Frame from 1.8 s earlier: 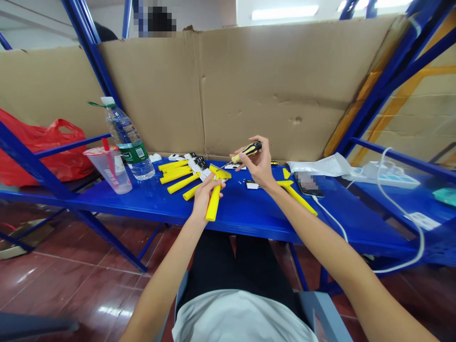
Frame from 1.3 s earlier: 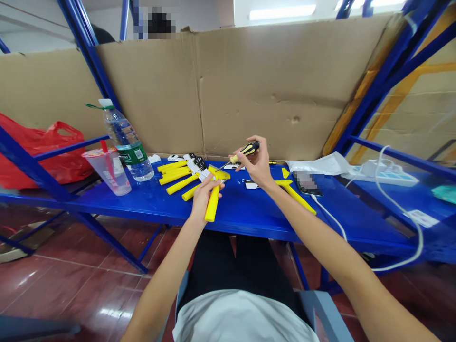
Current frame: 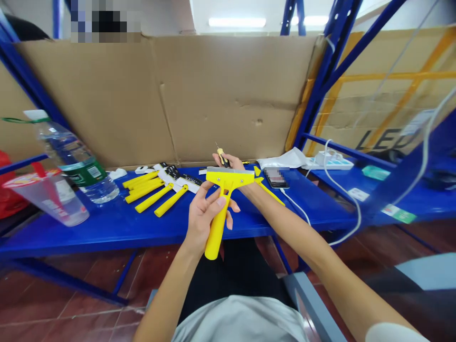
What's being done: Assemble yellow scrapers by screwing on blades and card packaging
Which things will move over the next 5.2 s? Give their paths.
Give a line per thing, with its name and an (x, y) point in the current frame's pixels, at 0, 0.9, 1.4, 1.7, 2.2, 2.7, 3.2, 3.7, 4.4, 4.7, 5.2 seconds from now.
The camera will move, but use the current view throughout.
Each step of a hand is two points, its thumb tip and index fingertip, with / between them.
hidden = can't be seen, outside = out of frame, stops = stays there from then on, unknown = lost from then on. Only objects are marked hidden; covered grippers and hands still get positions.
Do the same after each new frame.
yellow and black screwdriver: hidden (263, 164) (261, 162) (223, 167) (201, 151) (217, 148) (223, 146) (236, 142) (237, 142) (235, 141) (220, 147)
yellow scraper: (222, 207) (236, 196) (218, 182) (207, 185) (197, 159) (214, 153) (222, 144) (225, 152) (221, 150) (220, 147) (210, 152)
black and white packaging card: (204, 172) (204, 172) (204, 172) hidden hidden hidden (205, 171) (202, 156) (207, 161) (207, 162) (204, 154)
left hand: (226, 197)/(216, 178) (243, 185)/(240, 187) (224, 192)/(220, 193) (203, 192)/(208, 199) (178, 205)/(177, 196) (211, 174)/(207, 169) (217, 171)/(211, 162) (208, 161)/(189, 139) (221, 172)/(209, 145) (222, 172)/(207, 144) (220, 168)/(199, 140)

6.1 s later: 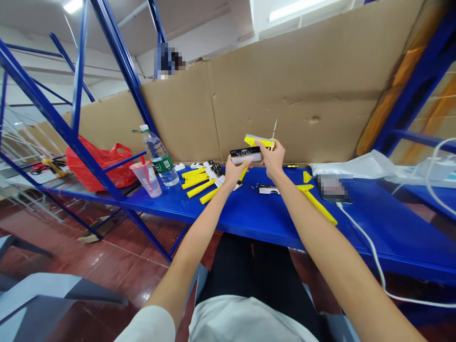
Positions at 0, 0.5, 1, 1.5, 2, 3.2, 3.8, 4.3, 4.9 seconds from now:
yellow and black screwdriver: (272, 142) (269, 143) (266, 143) (268, 145) (261, 147) (264, 148) (251, 159) (240, 165) (330, 143)
yellow scraper: (249, 155) (244, 163) (242, 164) (235, 167) (239, 171) (238, 175) (222, 185) (215, 187) (215, 188)
black and white packaging card: (246, 155) (243, 151) (243, 150) (235, 148) (238, 148) (234, 150) (233, 176) (231, 178) (232, 181)
left hand: (254, 158)/(242, 155) (249, 154)/(244, 155) (245, 150)/(243, 159) (232, 147)/(241, 156) (241, 157)/(248, 155) (240, 157)/(240, 162) (232, 177)/(230, 176) (221, 187)/(224, 182) (289, 199)/(290, 193)
right hand: (256, 138)/(264, 145) (256, 138)/(263, 143) (256, 140)/(260, 145) (255, 140)/(259, 145) (248, 146)/(252, 146) (252, 140)/(252, 147) (237, 166)/(244, 163) (236, 169)/(239, 168) (321, 135)/(324, 145)

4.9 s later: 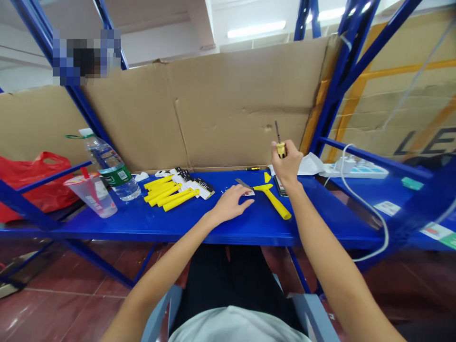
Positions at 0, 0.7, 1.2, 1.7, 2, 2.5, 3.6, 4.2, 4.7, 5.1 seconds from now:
yellow and black screwdriver: (281, 148) (265, 159) (258, 167) (259, 161) (253, 154) (241, 167) (248, 177) (245, 163) stops
yellow scraper: (275, 201) (257, 209) (243, 208) (221, 188) (224, 190) (224, 195) (215, 184) (220, 191) stops
black and white packaging card: (246, 192) (246, 192) (246, 192) (246, 192) (246, 192) (246, 192) (236, 184) (241, 187) stops
small yellow clamp plate: (267, 177) (267, 177) (258, 171) (247, 165) (240, 161) (232, 177) (222, 167) (233, 178) stops
metal scraper blade: (242, 183) (242, 183) hidden hidden hidden hidden hidden (231, 168) stops
left hand: (254, 200)/(255, 194) (264, 196)/(268, 187) (254, 191)/(254, 189) (231, 166)/(229, 167) (235, 173)/(235, 175) (235, 177)/(238, 177) (223, 167)/(223, 169) (234, 176)/(236, 178) stops
right hand: (273, 141)/(277, 150) (261, 159)/(264, 162) (260, 179)/(259, 173) (261, 170)/(259, 166) (237, 158)/(247, 160) (229, 174)/(236, 174) (243, 185)/(245, 183) (230, 167)/(241, 170) (229, 169)/(241, 172) (228, 168)/(238, 172)

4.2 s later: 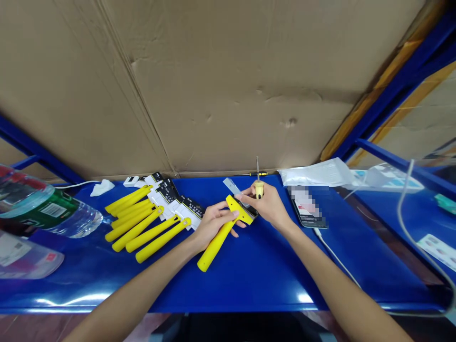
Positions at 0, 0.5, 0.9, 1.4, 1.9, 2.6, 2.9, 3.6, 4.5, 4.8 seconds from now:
yellow and black screwdriver: (259, 187) (256, 189) (257, 192) (257, 196) (258, 200) (263, 197) (258, 200) (254, 203) (265, 200) (264, 200)
yellow scraper: (222, 235) (221, 236) (221, 240) (218, 237) (215, 232) (214, 231) (214, 231) (215, 229) (218, 234) (218, 234)
metal scraper blade: (234, 189) (230, 195) (232, 196) (232, 201) (231, 205) (235, 206) hidden hidden hidden hidden
left hand: (243, 212)/(243, 205) (243, 216)/(244, 208) (244, 221)/(244, 211) (241, 222)/(239, 210) (235, 212)/(234, 205) (232, 207)/(234, 203) (232, 206)/(234, 202) (230, 206)/(232, 201) (237, 213)/(237, 205) (237, 214)/(238, 207)
right hand: (235, 194)/(251, 195) (234, 198)/(252, 199) (233, 197)/(247, 200) (233, 207)/(252, 201) (236, 213)/(253, 203) (237, 213)/(256, 201) (234, 216)/(253, 203) (232, 212)/(253, 205) (237, 216)/(257, 201) (237, 219)/(257, 200)

